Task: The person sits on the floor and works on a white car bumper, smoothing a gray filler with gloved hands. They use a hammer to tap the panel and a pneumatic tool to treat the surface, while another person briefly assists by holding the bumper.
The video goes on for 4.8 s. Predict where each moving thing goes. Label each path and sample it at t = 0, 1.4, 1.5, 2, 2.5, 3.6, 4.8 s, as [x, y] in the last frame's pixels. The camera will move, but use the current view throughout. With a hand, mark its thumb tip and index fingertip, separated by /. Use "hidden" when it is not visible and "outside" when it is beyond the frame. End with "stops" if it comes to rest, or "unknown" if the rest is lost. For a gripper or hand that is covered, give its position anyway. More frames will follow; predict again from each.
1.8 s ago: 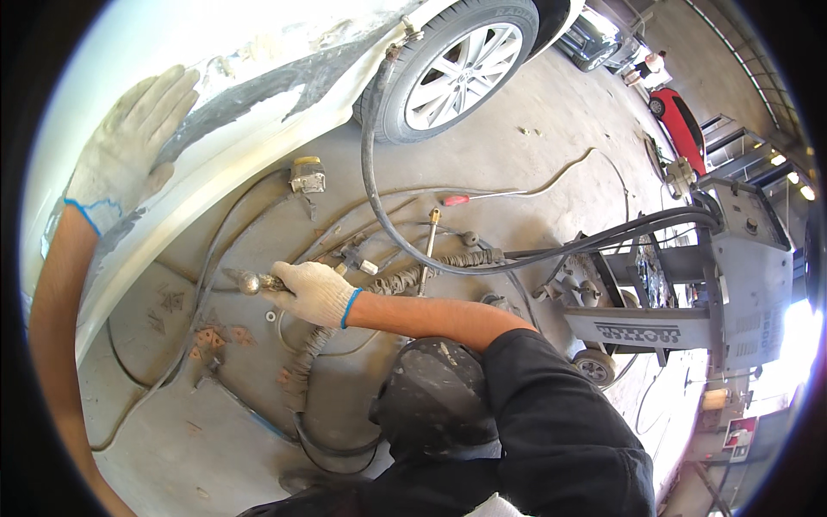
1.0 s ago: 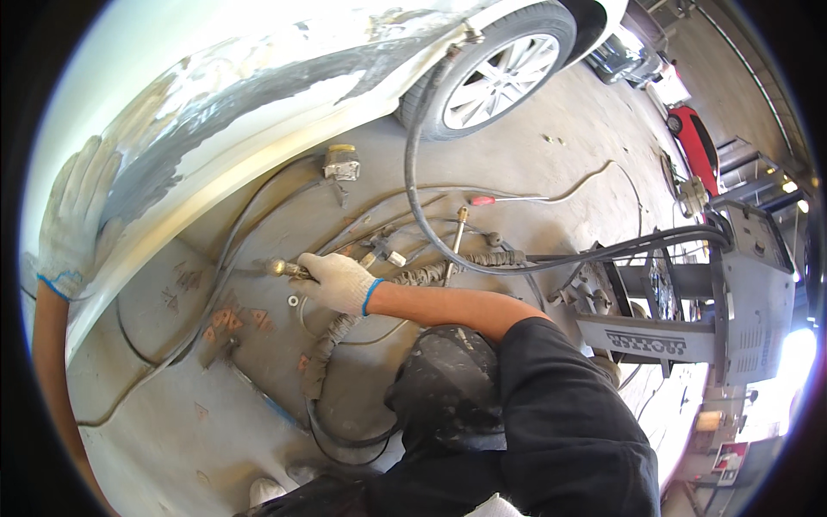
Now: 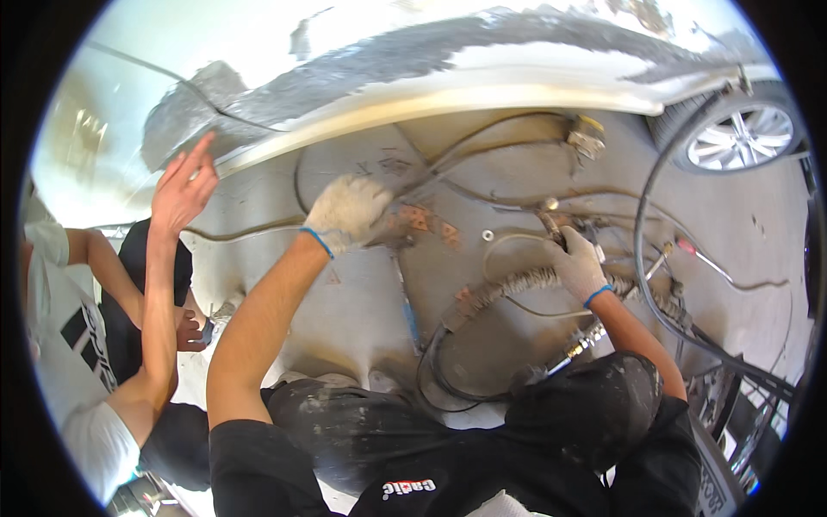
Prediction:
small metal body hammer: [550, 221] [616, 319] [652, 303] [628, 282] [628, 295] [681, 270] [667, 272]
slide-hammer dent puller gun with cable: [581, 344] [581, 344] [581, 344] [581, 344] [581, 344] [569, 336] [531, 320]
left hand: [379, 211]/[380, 192] [506, 303]/[501, 286] [516, 325]/[511, 310] [545, 272]/[527, 271] [520, 320]/[514, 307] [558, 365]/[550, 358] [534, 355]/[519, 351]
right hand: [547, 242]/[557, 243] [612, 328]/[606, 325] [632, 298]/[630, 296] [615, 307]/[616, 308] [618, 296]/[614, 311] [654, 270]/[644, 277] [590, 202]/[583, 210]

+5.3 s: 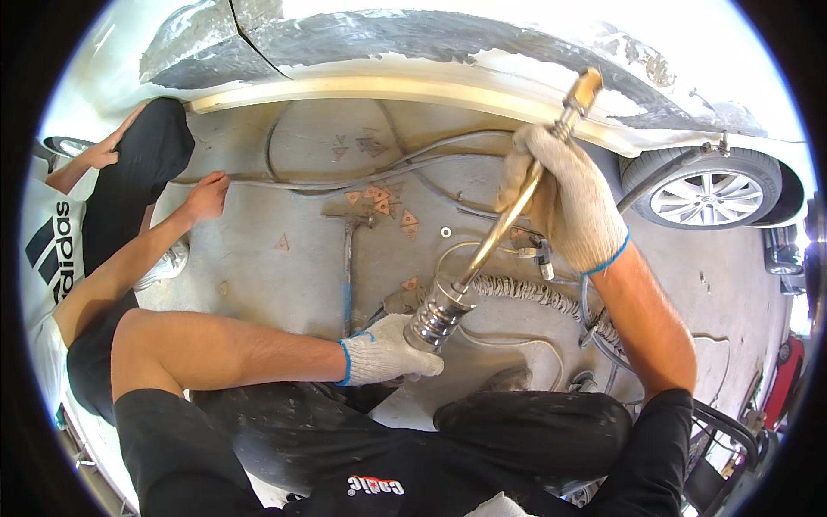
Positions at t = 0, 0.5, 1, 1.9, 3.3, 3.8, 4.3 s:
slide-hammer dent puller gun with cable: [439, 314] [440, 310] [457, 307] [438, 298] [670, 289] [670, 348] [474, 491]
left hand: [441, 366]/[429, 359] [436, 355]/[422, 337] [548, 51]/[606, 20] [348, 30]/outside [401, 443]/[418, 414] [456, 479]/[455, 465] outside/[358, 503]
right hand: [541, 133]/[527, 149] [566, 195]/[527, 203] [567, 194]/[541, 204] [550, 176]/[521, 189] [702, 209]/[700, 196] [733, 268]/[718, 251] [729, 91]/[728, 138]

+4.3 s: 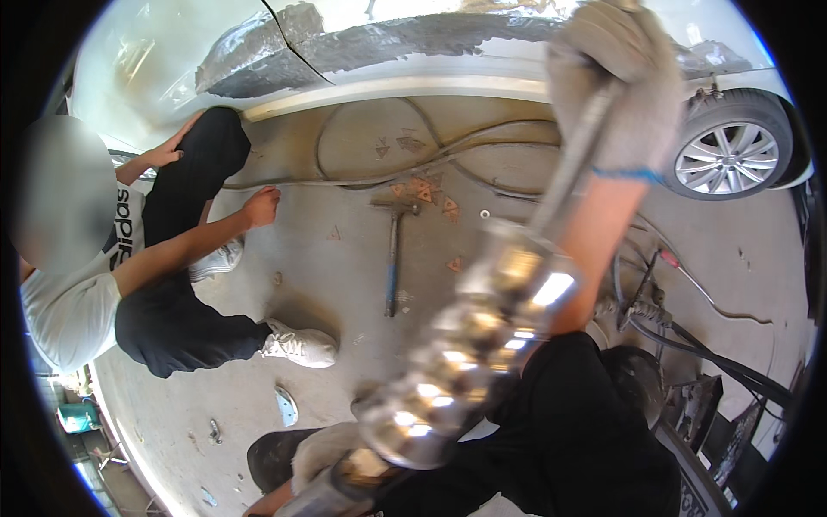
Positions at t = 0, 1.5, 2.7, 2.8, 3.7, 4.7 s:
slide-hammer dent puller gun with cable: [468, 346] [332, 263] [340, 226] [340, 225] [303, 247] [330, 228]
left hand: [379, 476]/[381, 454] [340, 422]/[332, 398] [349, 439]/[341, 405] [348, 439]/[340, 405] [338, 437]/[333, 409] [349, 424]/[345, 397]
right hand: [632, 2]/[639, 34] [342, 131]/[318, 142] outside/[402, 4] outside/[400, 8] [374, 3]/[372, 11] [408, 2]/[418, 15]

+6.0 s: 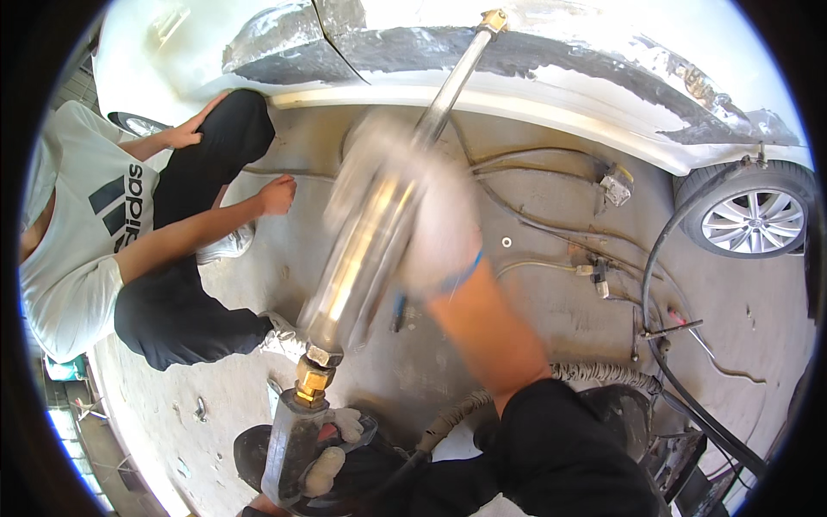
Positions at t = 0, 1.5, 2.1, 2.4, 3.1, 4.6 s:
slide-hammer dent puller gun with cable: [355, 258] [316, 295] [353, 276] [349, 277] [347, 278] [430, 312]
left hand: [347, 461]/[345, 429] [338, 464]/[328, 435] [351, 462]/[343, 432] [349, 463]/[339, 433] [349, 463]/[338, 432] [376, 462]/[360, 426]
right hand: [391, 104]/[385, 124] [388, 50]/[399, 70] [433, 38]/[449, 59] [424, 41]/[438, 60] [390, 99]/[372, 128] [517, 124]/[518, 140]

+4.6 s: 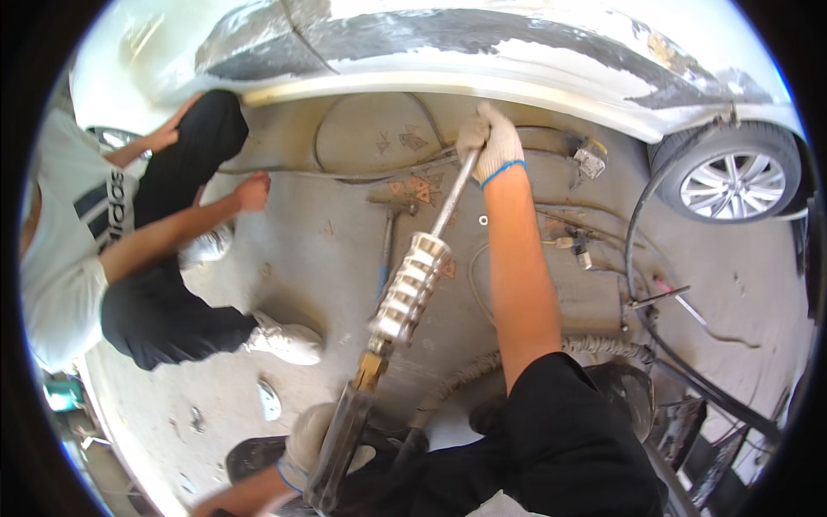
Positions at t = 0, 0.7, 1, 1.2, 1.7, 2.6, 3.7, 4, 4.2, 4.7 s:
slide-hammer dent puller gun with cable: [410, 288] [448, 257] [456, 251] [469, 247] [469, 238] [470, 239] [467, 238] [461, 242] [458, 248] [360, 232]
left hand: [370, 449]/[351, 413] [380, 354]/[378, 336] [376, 333]/[382, 333] [385, 349]/[387, 340] [381, 347]/[382, 335] [385, 355]/[384, 334] [373, 322]/[384, 326] [381, 341]/[383, 329] [382, 347]/[378, 329] [314, 404]/[305, 383]
right hand: [485, 102]/[486, 117] [480, 226]/[490, 227] [494, 146]/[484, 102] [523, 44]/outside [411, 44]/[367, 6] [414, 42]/outside [562, 101]/[549, 68] [491, 190]/[506, 193] [488, 189]/[488, 198] [400, 122]/[392, 136]

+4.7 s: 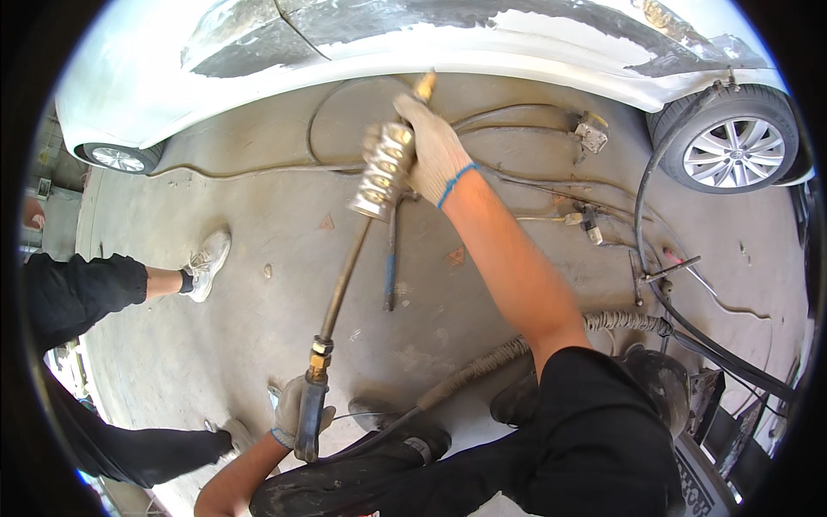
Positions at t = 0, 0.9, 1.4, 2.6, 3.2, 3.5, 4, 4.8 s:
slide-hammer dent puller gun with cable: [366, 220] [321, 131] [323, 126] [307, 224] [306, 214] [327, 267] [487, 248] [519, 243]
left hand: [330, 409]/[319, 389] [325, 430]/[314, 403] [328, 430]/[314, 403] [337, 431]/[320, 398] [337, 427]/[323, 400] [351, 445]/[331, 414] [375, 319]/[380, 306] [429, 210]/[443, 196]
right hand: [402, 99]/[393, 115] outside/[354, 1] outside/[350, 2] [373, 27]/[321, 50] outside [391, 5]/[399, 28] [542, 176]/[543, 178] [569, 246]/[566, 245]

